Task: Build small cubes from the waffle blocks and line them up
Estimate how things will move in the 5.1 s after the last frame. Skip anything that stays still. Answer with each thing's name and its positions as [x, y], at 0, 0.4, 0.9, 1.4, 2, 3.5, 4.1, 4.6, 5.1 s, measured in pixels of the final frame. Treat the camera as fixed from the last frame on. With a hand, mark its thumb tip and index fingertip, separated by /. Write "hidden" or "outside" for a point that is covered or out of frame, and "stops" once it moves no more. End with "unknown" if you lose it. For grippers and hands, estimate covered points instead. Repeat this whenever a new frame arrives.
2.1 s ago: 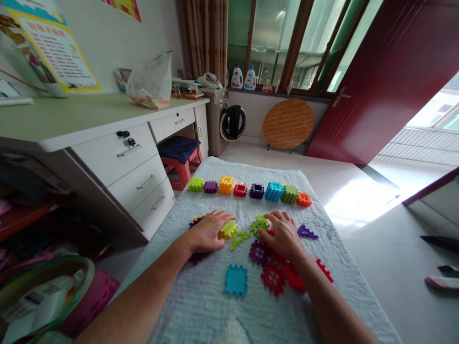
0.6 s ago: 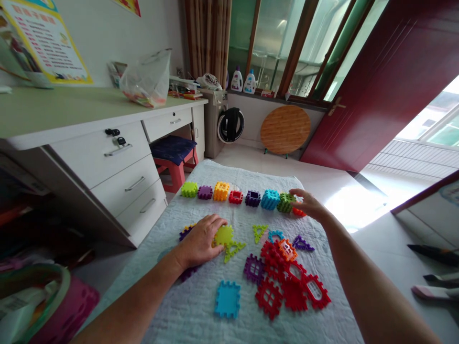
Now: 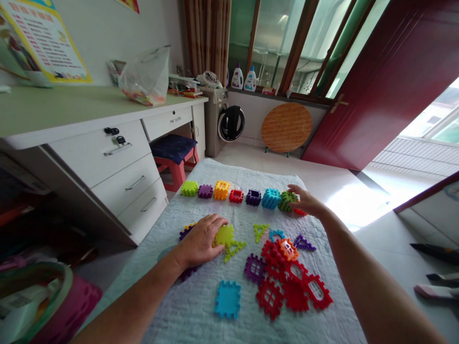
lime solid square tile: [224, 234] [224, 233] [221, 225] [189, 186] stops
purple window tile: hidden hidden [188, 265] [188, 265] [188, 265] [197, 255] [219, 239] [227, 242] [227, 242]
purple solid square tile: hidden hidden [198, 257] [198, 257] [198, 257] [198, 257] [202, 255] [206, 253] [205, 251]
left hand: [222, 246]/[230, 226] [223, 246]/[231, 225] [215, 235]/[224, 216] [180, 192]/[190, 180] [182, 191]/[193, 181] [195, 271]/[209, 237] [225, 249]/[234, 219] [209, 268]/[216, 239] [209, 256]/[218, 240]
right hand: [291, 204]/[287, 187] [293, 201]/[294, 184] [268, 250]/[259, 240] [265, 251]/[257, 244] [265, 251]/[259, 245] [279, 242]/[273, 235] stops

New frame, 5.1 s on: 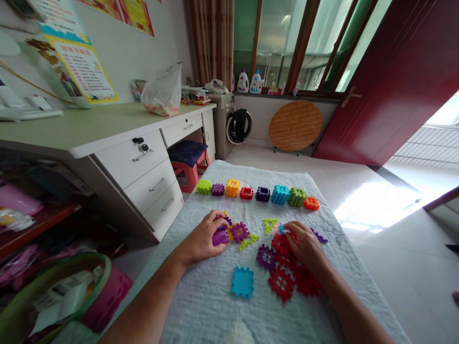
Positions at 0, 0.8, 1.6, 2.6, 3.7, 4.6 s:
purple window tile: [240, 232] [241, 233] [218, 242] [224, 243] [209, 195] [219, 185]
purple solid square tile: [220, 237] hidden [223, 241] [225, 242] [210, 196] [219, 187]
left hand: [224, 243]/[231, 230] [246, 243]/[242, 226] [220, 254]/[224, 235] [226, 252]/[226, 234] [214, 204]/[213, 191] [219, 195]/[221, 184]

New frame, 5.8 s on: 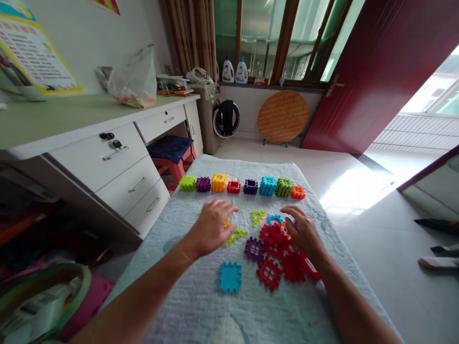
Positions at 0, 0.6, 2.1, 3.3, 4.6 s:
purple window tile: [254, 249] [259, 252] [227, 233] [202, 211] [199, 182]
red solid square tile: [269, 234] [269, 234] [265, 233] [258, 232] [258, 232]
red window tile: [280, 236] hidden hidden [272, 231] [269, 231]
left hand: [235, 225]/[240, 210] [255, 261]/[259, 254] [229, 220]/[232, 225] [198, 205]/[205, 204] [196, 191]/[203, 180]
right hand: [288, 219]/[280, 212] [314, 212]/[306, 206] [270, 226]/[262, 222] [275, 229]/[269, 221] [279, 226]/[272, 222]

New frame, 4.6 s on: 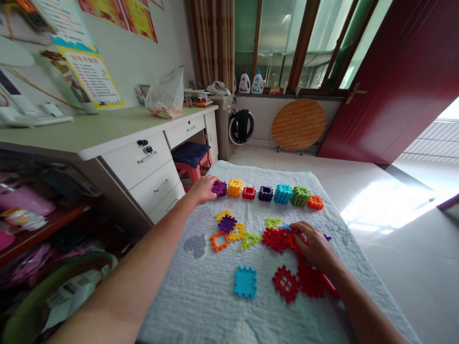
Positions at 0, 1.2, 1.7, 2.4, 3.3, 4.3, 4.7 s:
dark violet solid square tile: [227, 224] [227, 224] [230, 225] [267, 228] [268, 187] stops
dark violet triangle tile: [327, 237] [327, 237] [327, 237] [327, 237] [327, 237] [327, 237] [317, 234]
left hand: [215, 194]/[221, 184] [227, 200]/[234, 189] [225, 231]/[240, 223] [272, 240]/[270, 220] [232, 207]/[234, 208] stops
right hand: [296, 235]/[288, 230] [296, 234]/[288, 229] [301, 227]/[293, 223] [267, 246]/[267, 221] [272, 194]/[267, 183] [304, 204]/[302, 199] [318, 241]/[318, 235]

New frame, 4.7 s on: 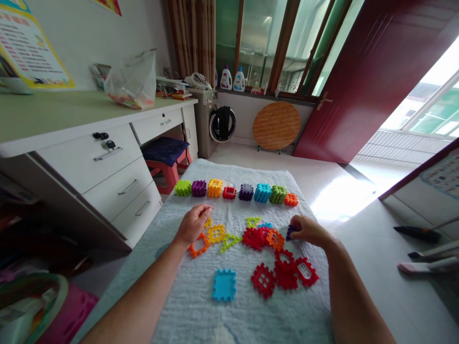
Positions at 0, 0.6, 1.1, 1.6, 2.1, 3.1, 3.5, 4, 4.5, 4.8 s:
dark violet triangle tile: [292, 230] [282, 221] [283, 223] [248, 192] [242, 188] [246, 187] stops
light blue frame tile: [265, 226] [265, 226] [265, 226] [265, 226] [265, 228] [265, 230] [265, 222] [267, 226] [268, 225] [271, 206]
left hand: [210, 209]/[213, 209] [210, 210]/[213, 210] [210, 211]/[212, 210] [210, 213]/[213, 211] [211, 213]/[213, 210] [211, 214]/[213, 211] [211, 214]/[213, 211] [207, 218]/[208, 213] [199, 215]/[205, 212] [203, 216]/[206, 212]
right hand: [293, 236]/[293, 230] [282, 226]/[281, 220] [289, 229]/[285, 226] [253, 198]/[252, 197] [247, 189]/[247, 191] [272, 233]/[266, 230] [271, 222]/[270, 219] [267, 226]/[267, 221] [268, 232]/[266, 222] [271, 214]/[267, 200]

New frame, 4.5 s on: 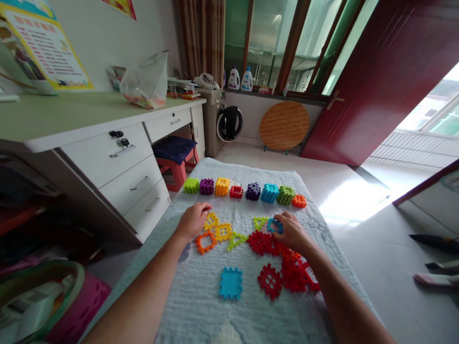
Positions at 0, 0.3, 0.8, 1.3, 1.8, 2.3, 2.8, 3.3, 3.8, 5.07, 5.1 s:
light blue frame tile: [275, 226] [279, 206] [272, 186] stops
red solid square tile: [259, 243] [259, 243] [259, 243] [259, 243] [259, 243] [259, 243] [263, 239] [273, 221] [274, 221] [236, 188] [237, 188]
red window tile: [270, 245] [270, 245] [270, 245] [270, 245] [266, 240] [273, 222] [271, 235] [273, 220] [273, 220] [236, 187] [236, 187]
right hand: [275, 232]/[273, 222] [279, 214]/[275, 200] [276, 191]/[269, 182] [274, 197]/[268, 188] [262, 256]/[253, 233] [272, 228]/[276, 220] [266, 247]/[266, 232] [270, 226]/[271, 216] [270, 229]/[270, 216] [234, 196]/[238, 189] [234, 196]/[238, 188]

